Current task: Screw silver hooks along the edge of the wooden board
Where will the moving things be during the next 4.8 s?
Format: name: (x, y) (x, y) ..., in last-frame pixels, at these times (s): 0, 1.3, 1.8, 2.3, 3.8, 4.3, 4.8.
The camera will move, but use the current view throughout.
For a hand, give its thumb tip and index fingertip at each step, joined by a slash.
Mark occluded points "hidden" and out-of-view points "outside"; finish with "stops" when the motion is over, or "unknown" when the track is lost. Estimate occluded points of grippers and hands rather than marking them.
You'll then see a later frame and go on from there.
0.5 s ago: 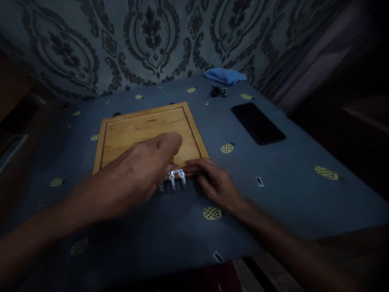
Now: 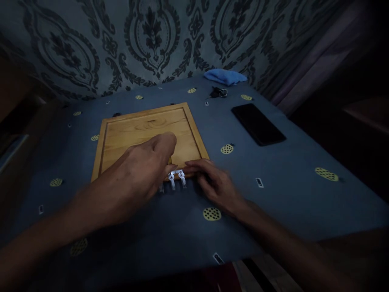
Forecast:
yellow-handled screwdriver: (170, 159) (165, 160) hidden hidden (164, 160) (162, 160) (115, 157)
left hand: (175, 165)/(164, 168) (171, 165)/(163, 168) (168, 165)/(169, 172) (171, 164)/(168, 170) (168, 162)/(160, 166) (166, 163)/(163, 164) (117, 155)/(112, 153)

